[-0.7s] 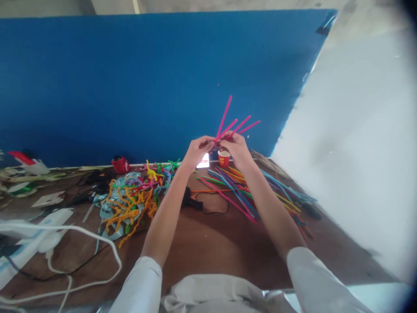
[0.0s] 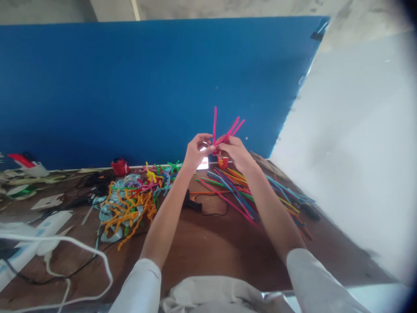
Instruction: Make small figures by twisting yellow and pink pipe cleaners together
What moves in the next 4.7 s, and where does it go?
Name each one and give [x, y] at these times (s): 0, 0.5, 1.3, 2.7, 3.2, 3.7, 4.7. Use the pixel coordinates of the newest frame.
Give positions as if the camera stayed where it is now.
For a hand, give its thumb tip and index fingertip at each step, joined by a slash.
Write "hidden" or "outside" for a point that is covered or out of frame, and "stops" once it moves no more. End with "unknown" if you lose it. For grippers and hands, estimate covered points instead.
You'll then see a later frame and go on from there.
pink pipe cleaner figure: [221, 139] [220, 141] [217, 142] [228, 144] [234, 145] [237, 148] [233, 163]
left hand: [216, 147]/[211, 138] [220, 147]/[218, 144] [220, 147]/[217, 147] [225, 142]/[218, 163] [230, 147]/[223, 164] [235, 158]/[227, 170] [227, 170]/[224, 180]
right hand: [217, 147]/[217, 145] [217, 149]/[216, 146] [219, 147]/[216, 140] [226, 129]/[228, 132] [237, 125]/[236, 126] [242, 124]/[240, 116] [265, 115]/[239, 134]

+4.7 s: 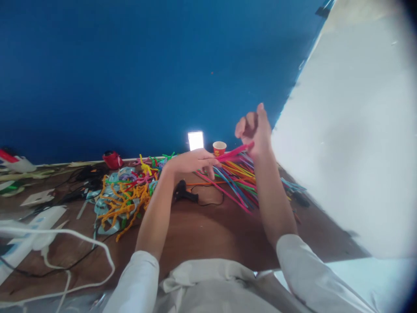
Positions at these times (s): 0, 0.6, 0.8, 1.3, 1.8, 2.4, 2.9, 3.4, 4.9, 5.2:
pink pipe cleaner figure: [228, 156] [207, 141] [205, 141] [204, 142] [196, 142] [193, 136] [198, 135] [195, 132] [207, 147] [216, 174]
single pink pipe cleaner: [225, 192] [225, 192] [225, 192] [225, 192] [225, 192] [219, 191] [219, 188] [229, 141] [221, 145] [218, 157]
left hand: [222, 162]/[219, 173] [211, 145]/[207, 150] [208, 142]/[207, 144] [204, 132]/[205, 138] [190, 121]/[201, 136] [194, 127]/[198, 135] [200, 133]/[205, 136] [198, 135]/[201, 136] [208, 135]/[208, 158] [220, 171]/[207, 178]
right hand: [262, 105]/[235, 125] [211, 142]/[214, 140] [211, 143]/[214, 148] [201, 160]/[206, 164] [210, 185]/[209, 182] [213, 185]/[208, 183] [212, 183]/[205, 180] [224, 142]/[218, 137] [213, 147]/[212, 149] [215, 162]/[218, 165]

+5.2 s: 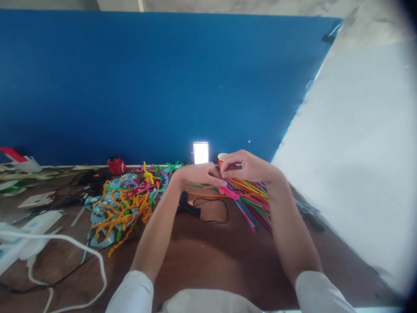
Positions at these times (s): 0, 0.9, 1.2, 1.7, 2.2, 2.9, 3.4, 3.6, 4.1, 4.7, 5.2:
pink pipe cleaner figure: [223, 187] [219, 157] [215, 158] [214, 151] [213, 151] [215, 150] [221, 162] [220, 161] [218, 148] [214, 144] [215, 152]
single pink pipe cleaner: [228, 170] [267, 161] [267, 160] [268, 151] [260, 156] [236, 151] [267, 155] [265, 157] [226, 145] [220, 145] [225, 154]
left hand: [227, 184]/[212, 191] [226, 148]/[222, 156] [222, 146]/[218, 153] [216, 147]/[213, 148] [215, 145]/[214, 147] [214, 146]/[210, 155] [221, 162]/[216, 167] [220, 163]/[216, 166] [220, 147]/[217, 149] [216, 145]/[210, 143] [217, 153]/[210, 151]
right hand: [222, 174]/[225, 178] [227, 152]/[223, 155] [224, 152]/[219, 156] [227, 154]/[219, 158] [222, 155]/[218, 149] [220, 153]/[217, 150] [226, 158]/[220, 160] [226, 156]/[219, 161] [223, 145]/[219, 146] [219, 147]/[215, 147] [219, 153]/[226, 156]

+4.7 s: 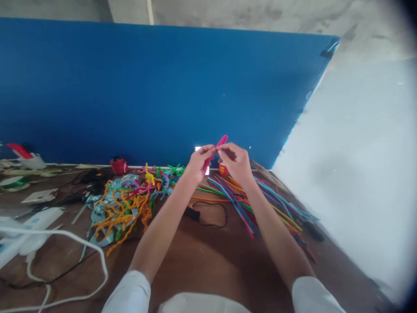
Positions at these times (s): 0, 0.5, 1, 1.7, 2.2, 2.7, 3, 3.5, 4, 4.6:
pink pipe cleaner figure: [216, 149] [216, 157] [215, 160] [219, 155] [219, 167] [218, 153] [221, 170] [218, 158] [223, 160] [218, 161]
single pink pipe cleaner: [222, 150] [226, 158] [224, 159] [225, 159] [227, 162] [224, 157] [228, 166] [226, 156] [229, 160] [224, 160]
left hand: [218, 149]/[212, 148] [218, 157]/[211, 155] [213, 162]/[217, 163] [218, 154]/[212, 163] [219, 168]/[217, 171] [220, 150]/[215, 161] [226, 169]/[213, 176] [215, 156]/[212, 166] [226, 158]/[218, 167] [215, 159]/[213, 168]
right hand: [220, 152]/[217, 151] [221, 158]/[227, 161] [219, 157]/[223, 164] [218, 161]/[223, 166] [221, 162]/[222, 167] [218, 157]/[223, 166] [222, 170]/[227, 174] [225, 157]/[226, 160] [224, 160]/[226, 163] [221, 159]/[221, 164]

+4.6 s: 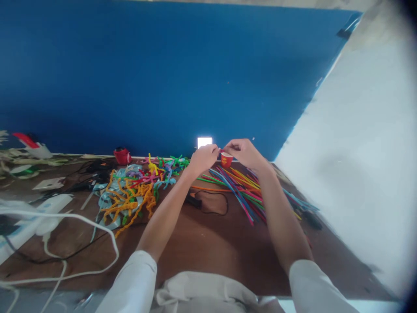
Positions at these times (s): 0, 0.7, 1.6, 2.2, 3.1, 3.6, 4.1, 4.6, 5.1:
pink pipe cleaner figure: [220, 151] [222, 157] [221, 159] [218, 143] [221, 163] [219, 156] [219, 140] [225, 164] [225, 152]
left hand: [218, 149]/[216, 158] [228, 156]/[217, 162] [220, 161]/[221, 161] [214, 144]/[217, 150] [222, 164]/[212, 169] [217, 156]/[215, 165] [220, 138]/[219, 147] [225, 166]/[217, 173] [224, 154]/[223, 160]
right hand: [223, 149]/[224, 154] [223, 160]/[228, 163] [226, 153]/[228, 158] [222, 144]/[220, 148] [224, 157]/[231, 159] [223, 151]/[222, 157] [223, 144]/[223, 146] [222, 156]/[228, 160] [229, 144]/[230, 149]

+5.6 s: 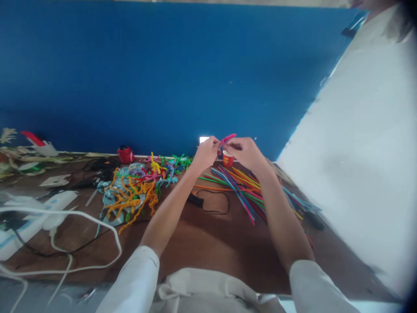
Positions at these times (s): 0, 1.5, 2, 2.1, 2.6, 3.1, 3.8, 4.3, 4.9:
pink pipe cleaner figure: [222, 143] [221, 138] [226, 144] [226, 153] [221, 157] [216, 140] [222, 162] [222, 143] [226, 158]
single pink pipe cleaner: [225, 148] [224, 143] [230, 149] [232, 151] [226, 153] [221, 145] [226, 158] [226, 146] [232, 155]
left hand: [220, 142]/[220, 148] [220, 138]/[218, 144] [228, 146]/[219, 150] [229, 155]/[221, 157] [221, 158]/[217, 162] [218, 139]/[214, 148] [223, 166]/[215, 171] [221, 142]/[219, 151] [228, 157]/[219, 164]
right hand: [225, 147]/[224, 153] [224, 145]/[224, 152] [228, 151]/[232, 156] [228, 156]/[232, 160] [225, 151]/[229, 160] [222, 148]/[222, 154] [224, 160]/[224, 165] [227, 146]/[227, 154] [229, 157]/[230, 161]

